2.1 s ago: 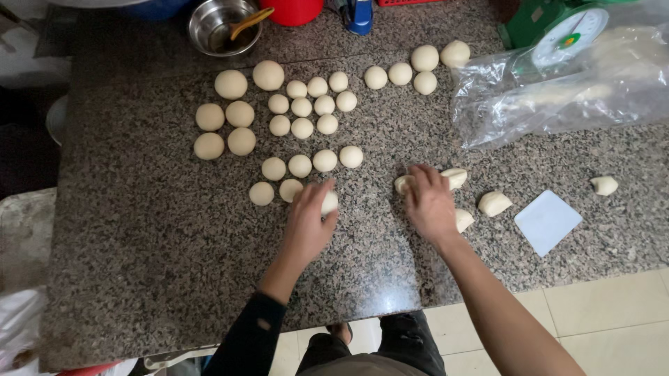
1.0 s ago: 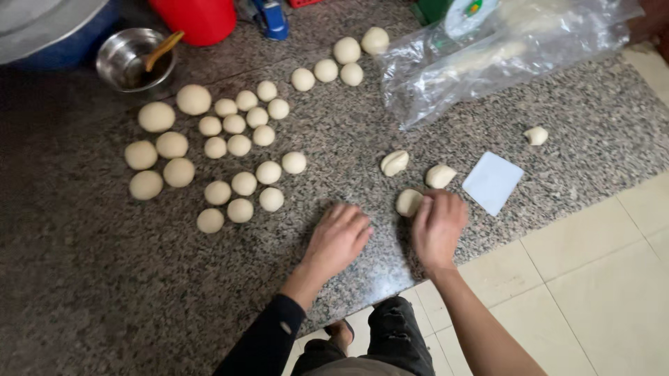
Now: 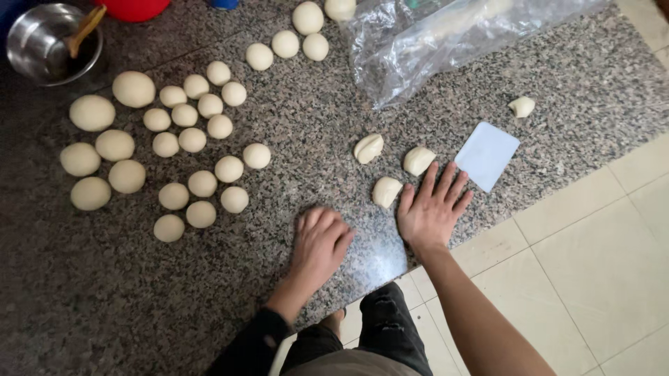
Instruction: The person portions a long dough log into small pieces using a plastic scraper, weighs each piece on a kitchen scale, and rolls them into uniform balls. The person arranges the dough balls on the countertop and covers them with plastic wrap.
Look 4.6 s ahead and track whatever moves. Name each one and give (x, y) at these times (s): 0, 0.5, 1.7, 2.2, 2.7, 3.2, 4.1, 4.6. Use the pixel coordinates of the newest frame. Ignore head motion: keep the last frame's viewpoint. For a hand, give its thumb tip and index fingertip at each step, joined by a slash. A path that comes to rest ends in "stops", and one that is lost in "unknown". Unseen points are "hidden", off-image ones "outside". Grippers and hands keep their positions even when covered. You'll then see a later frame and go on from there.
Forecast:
left hand: (356, 230)/(344, 228) (345, 237)/(338, 232) (337, 197)/(326, 195) (342, 208)/(330, 209) (340, 232)/(329, 229) (338, 248)/(329, 234) (320, 241)/(310, 227) (303, 259)/(301, 233)
right hand: (410, 186)/(438, 163) (409, 186)/(438, 163) (410, 184)/(439, 161) (409, 183)/(437, 161) (408, 184)/(437, 161) (410, 182)/(439, 161) (413, 182)/(442, 162) (406, 197)/(404, 169)

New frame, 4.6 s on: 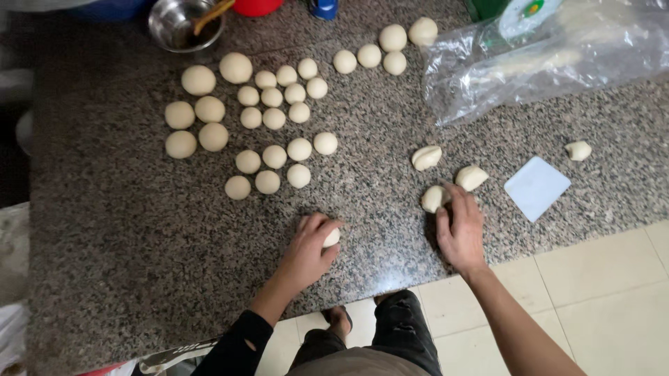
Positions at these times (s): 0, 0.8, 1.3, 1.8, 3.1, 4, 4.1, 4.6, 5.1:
small dough piece: (329, 236) (319, 172) stops
small dough piece: (435, 198) (392, 210) hidden hidden hidden hidden hidden hidden hidden
left hand: (336, 250)/(338, 226) (327, 190)/(316, 160) (399, 225)/(389, 219) (394, 224)/(382, 217) (385, 202)/(373, 203) (381, 208)/(369, 206) (384, 238)/(372, 234) (377, 245)/(367, 242) (370, 245)/(366, 239)
right hand: (442, 213)/(445, 186) (387, 217)/(389, 196) (445, 200)/(457, 198) (419, 201)/(480, 189) (423, 200)/(479, 188) stops

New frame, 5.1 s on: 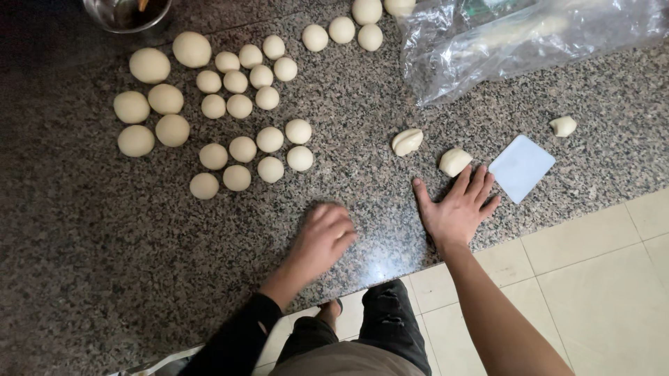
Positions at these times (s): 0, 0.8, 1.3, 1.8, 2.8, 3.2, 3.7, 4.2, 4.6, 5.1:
small dough piece: hidden hidden hidden (322, 229) (289, 223) (221, 208) (213, 216) (207, 217) stops
small dough piece: (407, 142) (407, 142) (407, 142) (407, 142) (407, 142) (407, 142) (405, 146) (373, 165) (366, 215) hidden
left hand: (359, 235)/(354, 228) (366, 231)/(352, 227) (353, 237)/(344, 232) (342, 235)/(335, 223) (295, 239)/(281, 208) (229, 219)/(196, 193) (225, 209)/(189, 187) (311, 212)/(301, 182) (359, 204)/(356, 186) (381, 186)/(371, 182)
right hand: (417, 182)/(473, 166) (416, 182)/(472, 164) (416, 180)/(471, 163) (418, 180)/(473, 163) (358, 211)/(368, 183) (327, 196)/(332, 172) (410, 143)/(430, 133) (377, 169)/(381, 152) (394, 195)/(391, 183) (446, 185)/(472, 172)

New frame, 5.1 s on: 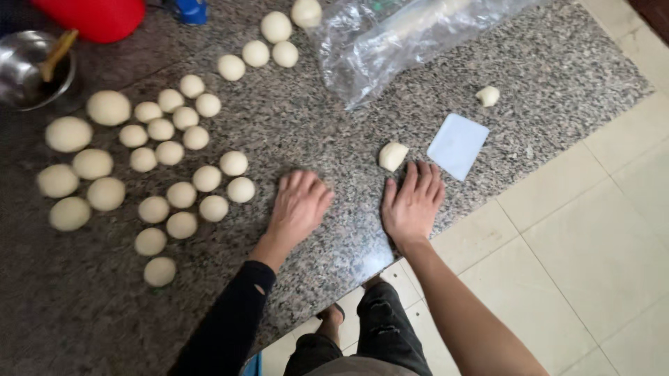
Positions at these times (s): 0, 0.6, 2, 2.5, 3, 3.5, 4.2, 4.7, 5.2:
left hand: (330, 196)/(321, 193) (348, 202)/(339, 201) (341, 203)/(334, 204) (343, 219)/(333, 218) (341, 239)/(332, 236) (333, 246)/(325, 240) (318, 203)/(310, 201) (327, 215)/(318, 215) (328, 233)/(319, 231)

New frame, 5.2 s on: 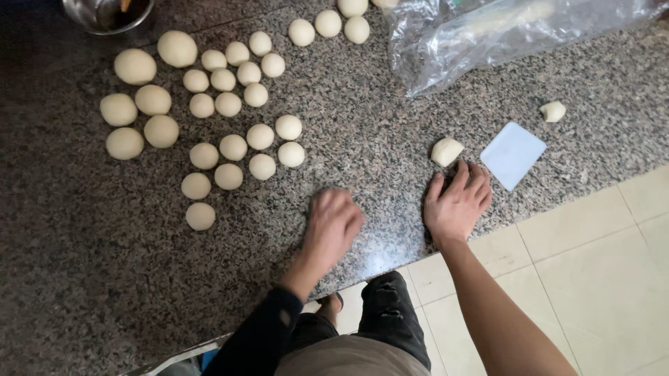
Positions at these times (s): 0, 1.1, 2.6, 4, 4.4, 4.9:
small dough piece: hidden (317, 217) (237, 206) (221, 210) stops
small dough piece: (446, 151) (446, 151) (446, 151) (367, 183) hidden hidden
left hand: (364, 218)/(355, 215) (339, 220)/(327, 206) (251, 213)/(219, 181) (367, 162)/(357, 144) (384, 206)/(371, 203) (379, 206)/(372, 200)
right hand: (439, 176)/(462, 161) (440, 177)/(461, 166) (341, 198)/(348, 176) (400, 174)/(407, 156) (414, 174)/(418, 147) (415, 173)/(420, 147)

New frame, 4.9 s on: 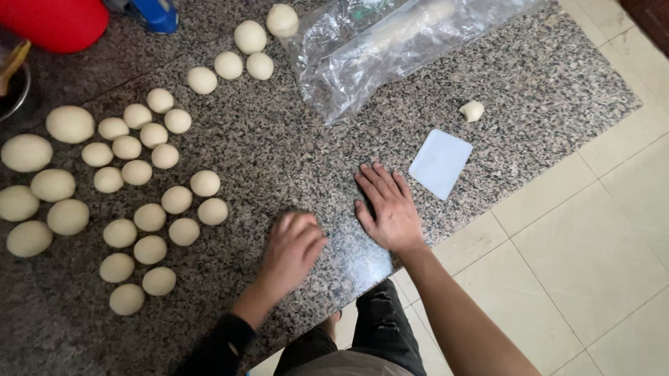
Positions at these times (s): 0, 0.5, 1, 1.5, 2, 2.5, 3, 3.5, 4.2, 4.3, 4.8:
small dough piece: hidden hidden (306, 236) (301, 235) (293, 224) (289, 213) (289, 205) (293, 203) (289, 226) (288, 229) (286, 220)
left hand: (329, 241)/(323, 234) (332, 242)/(327, 238) (324, 238)/(317, 236) (317, 238)/(308, 234) (308, 219)/(301, 217) (307, 211)/(295, 210) (308, 197)/(298, 197) (309, 197)/(300, 194) (314, 248)/(309, 242) (303, 230)/(293, 225) (300, 218)/(290, 213)

